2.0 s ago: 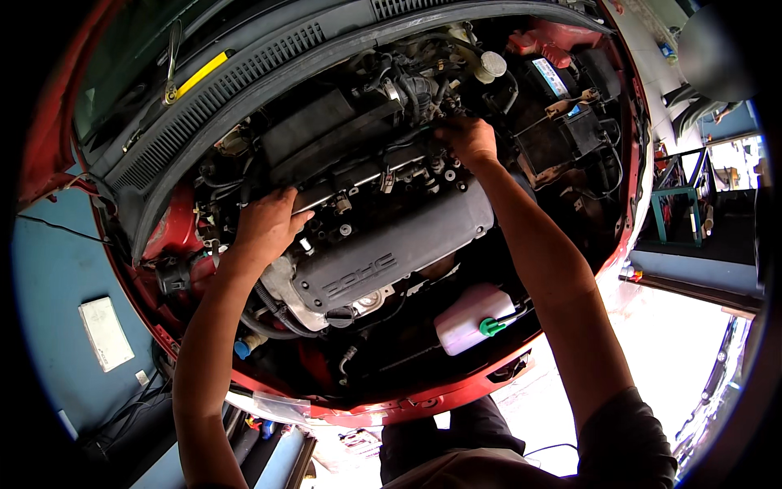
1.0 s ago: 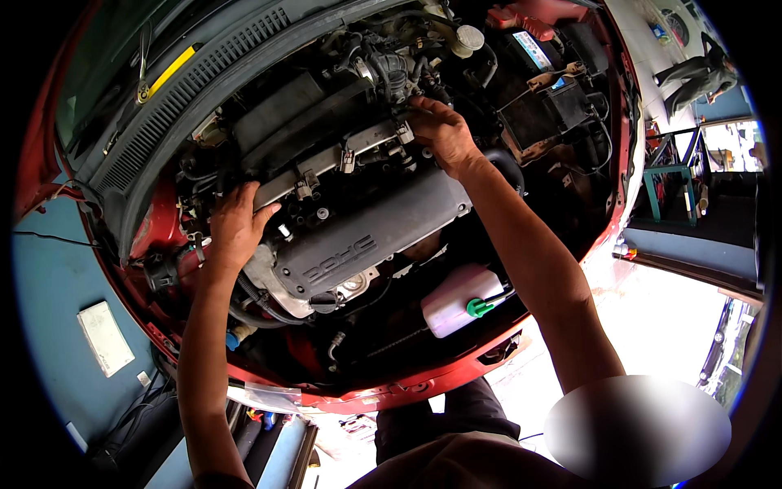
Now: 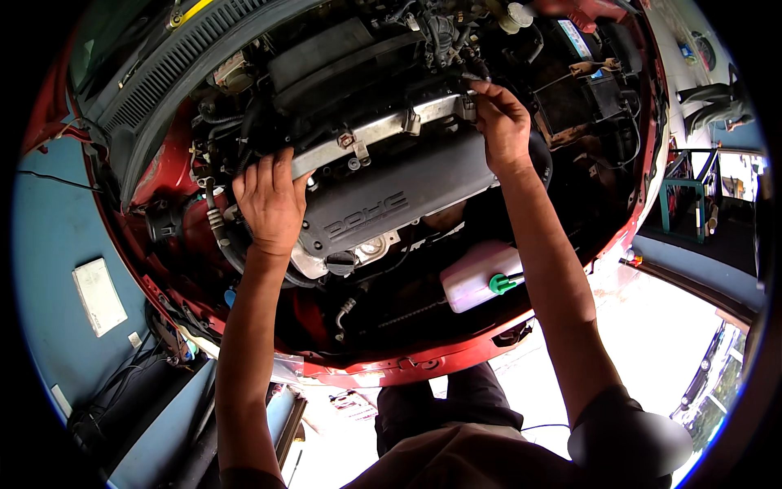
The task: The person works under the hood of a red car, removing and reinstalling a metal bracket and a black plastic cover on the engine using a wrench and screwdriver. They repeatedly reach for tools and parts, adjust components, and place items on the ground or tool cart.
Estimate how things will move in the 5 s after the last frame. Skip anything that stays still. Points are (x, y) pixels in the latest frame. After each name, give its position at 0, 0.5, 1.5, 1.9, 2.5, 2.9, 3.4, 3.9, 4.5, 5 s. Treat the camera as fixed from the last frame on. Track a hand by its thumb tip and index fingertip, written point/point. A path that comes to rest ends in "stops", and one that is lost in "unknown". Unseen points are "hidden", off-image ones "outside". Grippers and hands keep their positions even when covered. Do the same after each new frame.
silver metal fuel rail: (379, 130) (410, 186) (439, 343) (484, 392) outside outside (538, 448) (547, 421) (520, 339) (511, 315)
left hand: (309, 171)/(287, 148) (340, 231)/(314, 205) (414, 393)/(422, 390) (429, 418)/(435, 416) (462, 488)/(443, 477) outside (518, 453)/(501, 457) (523, 429)/(506, 428) (404, 381)/(398, 380) (362, 421)/(358, 424)
right hand: (478, 98)/(471, 85) (510, 146)/(506, 125) (538, 343)/(531, 330) (565, 393)/(561, 376) (559, 484)/(572, 475) outside (529, 461)/(519, 452) (532, 420)/(521, 418) (504, 346)/(502, 347) (497, 321)/(499, 322)

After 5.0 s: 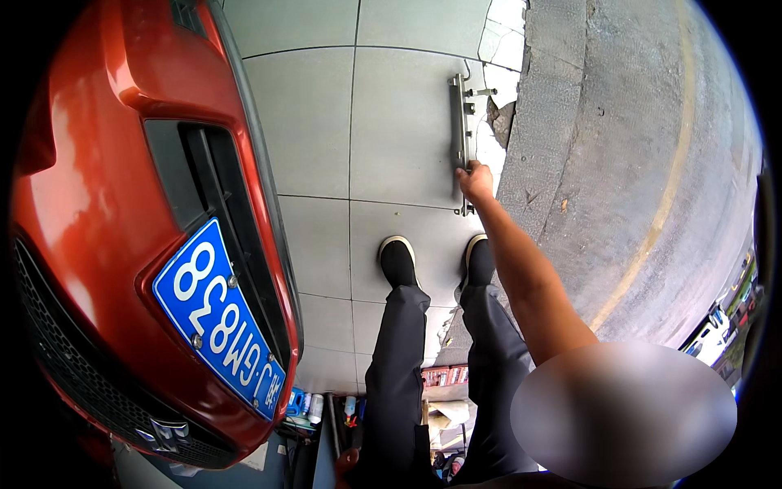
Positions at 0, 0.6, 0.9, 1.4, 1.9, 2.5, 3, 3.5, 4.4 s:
left hand: (355, 452)/(360, 453) (376, 459)/(380, 456) (364, 488)/(354, 484) (208, 455)/(201, 456) (178, 437)/(173, 445) (180, 443)/(176, 447) (179, 445)/(176, 448) unknown
right hand: (458, 169)/(469, 164) (521, 273)/(523, 262) (591, 279)/(588, 283) (498, 440)/(498, 404) unknown

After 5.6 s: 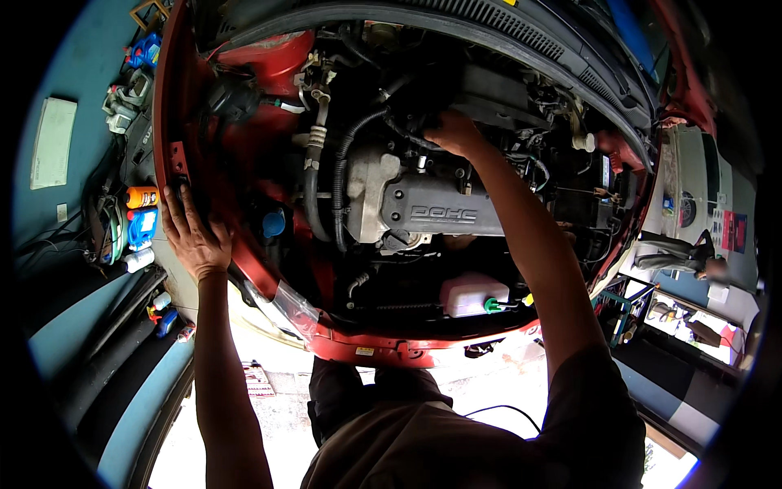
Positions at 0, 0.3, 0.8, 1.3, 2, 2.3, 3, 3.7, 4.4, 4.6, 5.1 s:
bunch of small fuel injectors: hidden hidden hidden hidden hidden hidden hidden hidden (503, 147) (527, 171) (553, 211)
right hand: (429, 135)/(426, 120) (422, 137)/(418, 118) (418, 142)/(427, 138) (529, 153)/(533, 151) (504, 138)/(506, 134) (493, 141)/(495, 134) (477, 146)/(478, 144) (467, 147)/(469, 145) (492, 130)/(497, 139) (524, 147)/(518, 157) (561, 188)/(551, 188)

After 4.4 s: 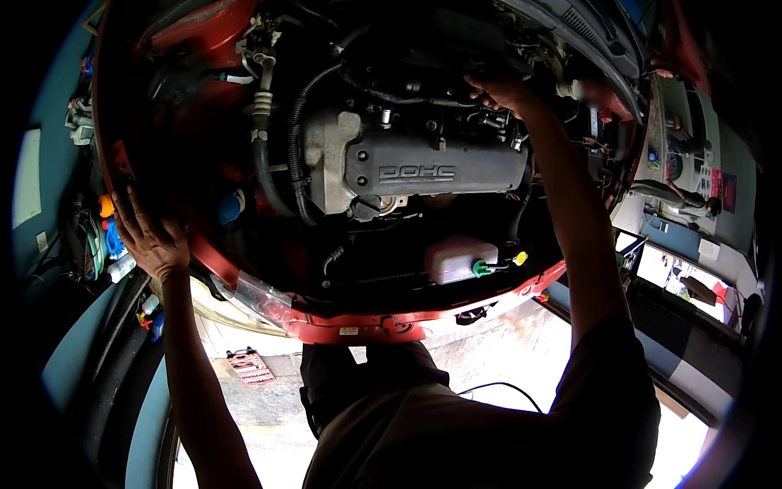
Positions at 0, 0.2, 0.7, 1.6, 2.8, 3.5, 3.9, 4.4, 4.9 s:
bunch of small fuel injectors: (478, 94) (505, 118) (534, 161) (506, 229) (444, 297) (383, 408) (359, 437) (393, 426) (424, 407)
left hand: (161, 206)/(127, 182) (158, 207)/(127, 183) (157, 207)/(125, 183) (158, 201)/(126, 178) (162, 199)/(130, 173) (154, 142)/(133, 117) (164, 130)/(139, 108) (283, 299)/(286, 266) (364, 371)/(368, 357)
right hand: (464, 76)/(470, 86) (501, 91)/(495, 103) (547, 136)/(536, 136) (560, 225)/(517, 203) (449, 285)/(444, 289) (397, 406)/(390, 397) (367, 438)/(365, 431) (407, 428)/(403, 421) (431, 406)/(429, 401)

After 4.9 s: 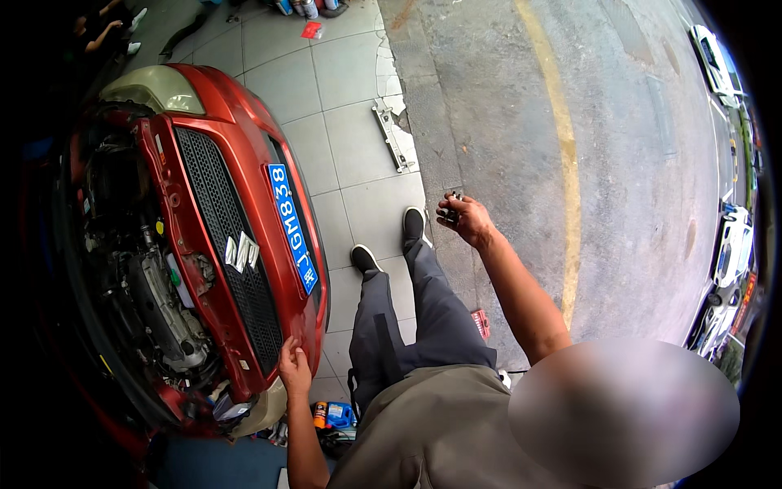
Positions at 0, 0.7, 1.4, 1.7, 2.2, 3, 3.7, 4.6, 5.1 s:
bunch of small fuel injectors: (451, 208) (419, 190) (410, 177) stops
left hand: (297, 350)/(291, 338) (324, 393)/(328, 394) (338, 387)/(341, 387) (338, 378)/(340, 377) (312, 350)/(310, 346) unknown
right hand: (449, 197)/(445, 196) (417, 187)/(422, 188) (417, 191)/(426, 187) (469, 241)/(474, 235) (510, 235)/(512, 231) (371, 145)/(371, 138) (179, 242)/(177, 217) (184, 241)/(186, 219) (191, 231)/(193, 209)

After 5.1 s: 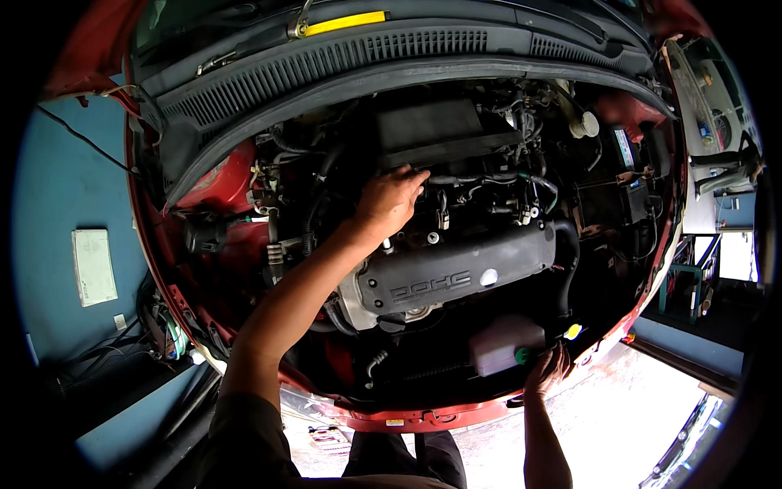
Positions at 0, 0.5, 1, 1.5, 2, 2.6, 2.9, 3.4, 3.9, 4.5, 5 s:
left hand: (418, 188)/(425, 171) (410, 191)/(426, 169) (409, 184)/(423, 166) (409, 223)/(407, 187) (476, 427)/(469, 398) (580, 349)/(583, 324) (633, 305)/(636, 285) (649, 266)/(648, 247) (649, 293)/(642, 275) (659, 280)/(652, 266) (652, 295)/(643, 287)
right hand: (549, 352)/(560, 342) (552, 356)/(561, 346) (547, 355)/(557, 345) (535, 341)/(550, 333) (562, 387)/(585, 365) (535, 478)/(531, 478) (583, 444)/(579, 446) (680, 330)/(676, 331) (686, 294)/(683, 293) (688, 291)/(685, 290) (678, 294)/(675, 293)

